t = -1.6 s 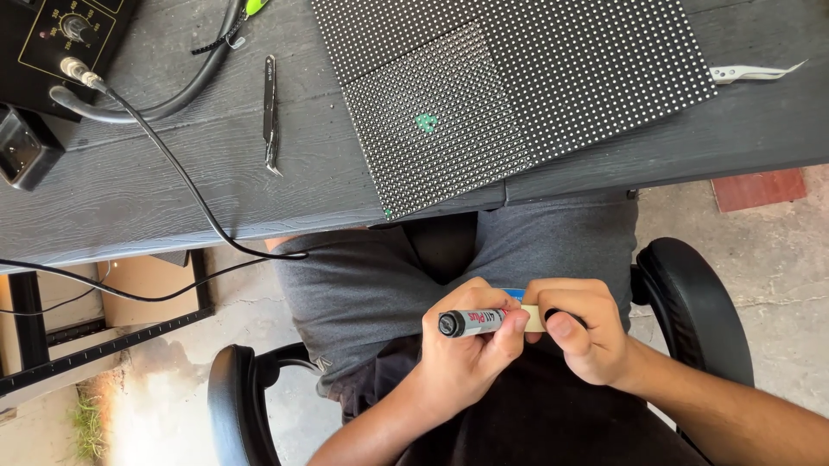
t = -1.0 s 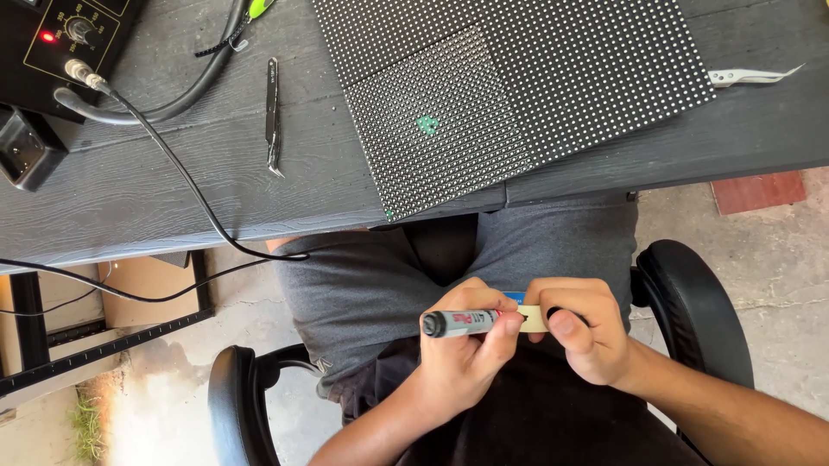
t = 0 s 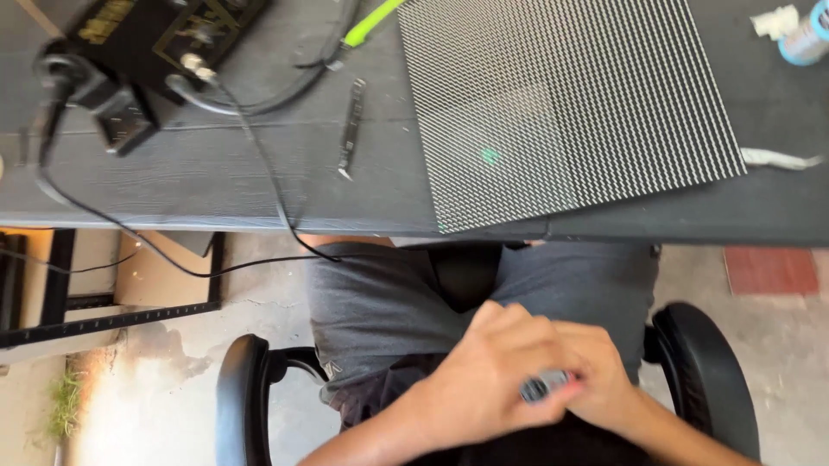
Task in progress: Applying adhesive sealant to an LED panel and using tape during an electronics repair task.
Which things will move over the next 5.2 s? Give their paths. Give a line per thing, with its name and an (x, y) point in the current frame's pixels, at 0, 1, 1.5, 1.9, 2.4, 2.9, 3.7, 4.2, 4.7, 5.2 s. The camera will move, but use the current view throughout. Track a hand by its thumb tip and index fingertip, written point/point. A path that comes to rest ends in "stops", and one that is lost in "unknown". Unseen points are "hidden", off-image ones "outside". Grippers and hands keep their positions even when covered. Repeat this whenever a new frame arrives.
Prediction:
gray and black marker: (551, 383) (354, 135) stops
black marker cap: (506, 265) (363, 87) stops
masking tape roll with blue core: (534, 324) (520, 320) (517, 315) (516, 314) (517, 314) (518, 312) (519, 307) (525, 304) stops
handwritten masking tape label: (542, 340) (521, 337) (518, 336) (514, 338) stops
left hand: (579, 387)/(589, 374) (511, 357)/(485, 299) (509, 343)/(492, 320) (509, 343)/(495, 313) (506, 342)/(491, 314) (506, 339)/(485, 310) (500, 331)/(482, 311) (500, 328)/(488, 319) (497, 328)/(487, 320) (482, 312)/(477, 310)
right hand: (539, 369)/(542, 378) (536, 360)/(551, 334) (531, 359)/(542, 335) (528, 357)/(528, 339) (532, 356)/(530, 340) (532, 356)/(534, 336) (525, 350)/(531, 334) (523, 345)/(533, 348) (522, 346)/(525, 342) (519, 351)/(521, 344)

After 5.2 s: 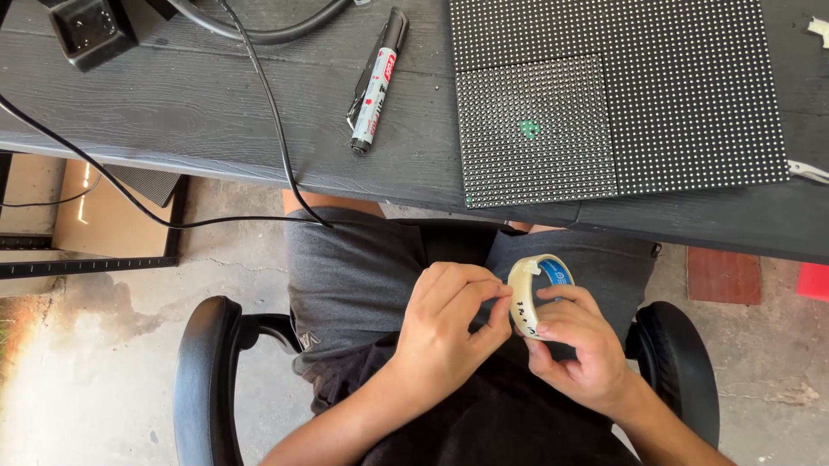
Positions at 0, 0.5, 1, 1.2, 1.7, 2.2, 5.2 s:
masking tape roll with blue core: (541, 295) (536, 298) (535, 297) (536, 295) (542, 291) (549, 295) outside
handwritten masking tape label: (525, 320) (520, 323) (522, 315) (525, 311) (516, 308) (529, 304) (611, 270)
left hand: (506, 294)/(504, 292) (499, 293)/(489, 301) (505, 293)/(499, 293) (499, 301)/(493, 304) (504, 302)/(501, 308) (536, 317)/(484, 239) (570, 247)/(605, 255)
right hand: (529, 338)/(536, 330) (525, 342)/(533, 330) (526, 341)/(535, 326) (538, 339)/(540, 308) (535, 314)/(528, 289) (543, 302)/(535, 296) outside

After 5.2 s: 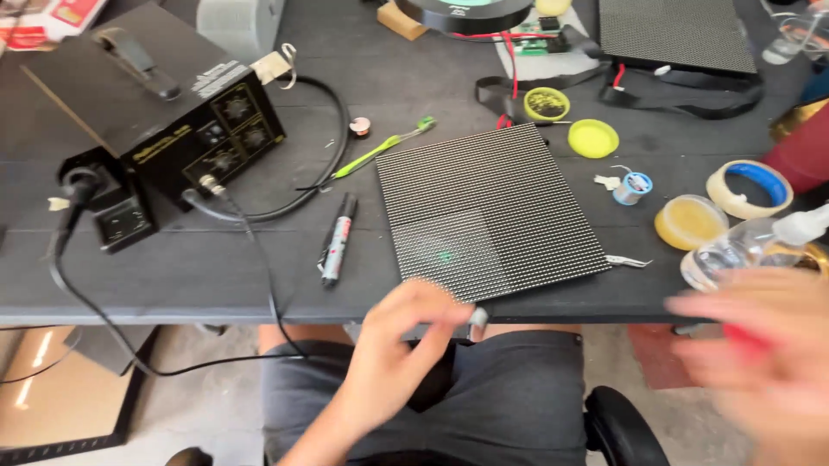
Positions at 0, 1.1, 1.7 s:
handwritten masking tape label: (478, 322) (434, 179) (429, 188)
left hand: (455, 313)/(472, 314) (413, 185)/(419, 150) (407, 188)/(409, 168)
right hand: (623, 347)/(629, 296) (442, 178)/(451, 184) (450, 185)/(457, 163)

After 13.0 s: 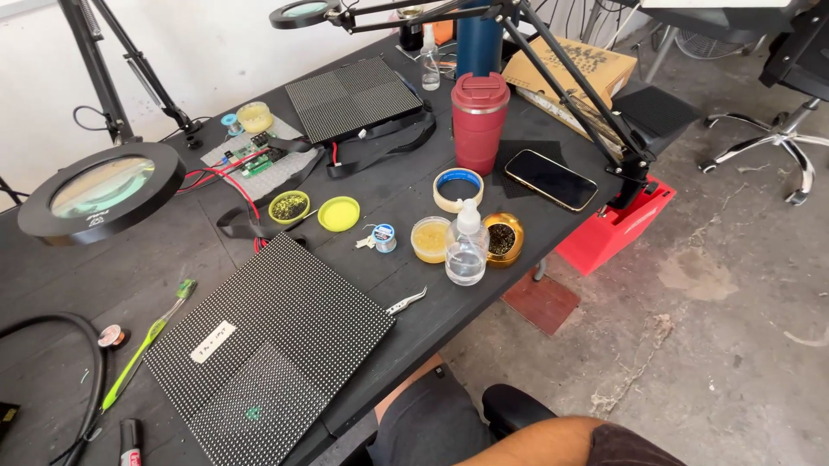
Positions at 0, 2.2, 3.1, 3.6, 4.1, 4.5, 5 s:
yellow adhesive tube: hidden outside outside outside outside outside (310, 458)

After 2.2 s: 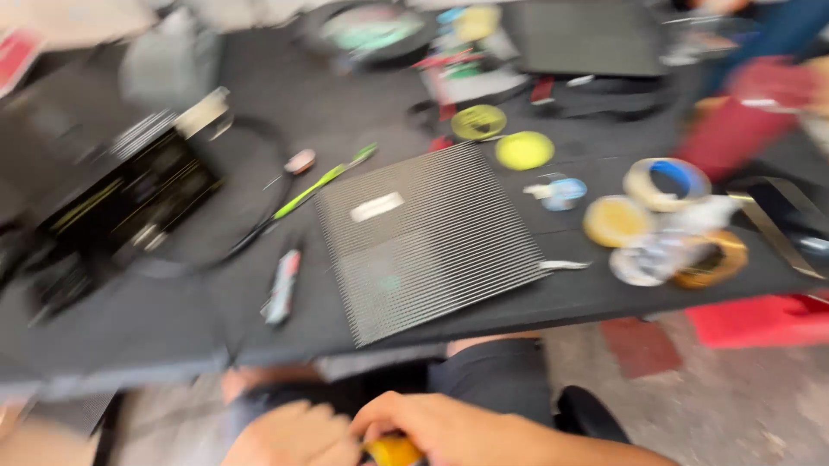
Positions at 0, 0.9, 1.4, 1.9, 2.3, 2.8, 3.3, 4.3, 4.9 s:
yellow adhesive tube: (392, 450) (378, 433) (387, 406) (386, 401) (391, 400) (483, 367) (560, 362) (608, 365) (602, 373)
small white adhesive cap: hidden (311, 439) (300, 350) (292, 289) stops
crumpled white tissue scrap: (538, 190) (538, 190) (538, 190) (538, 190) (538, 190) (538, 190) (547, 210) (585, 289) (592, 307)
left hand: (354, 444)/(335, 458) (316, 416)/(286, 452) (303, 296)/(298, 278) (267, 316)/(263, 304) (275, 303)/(268, 287) (454, 262)/(460, 246) (536, 205)/(532, 196) (591, 286)/(606, 274) (583, 313)/(615, 292)
right hand: outside/(355, 432) outside/(351, 426) (359, 417)/(345, 386) (358, 413)/(343, 382) (362, 414)/(345, 375) (477, 391)/(432, 347) (568, 366)/(527, 331) (641, 343)/(560, 318) (630, 345)/(549, 335)

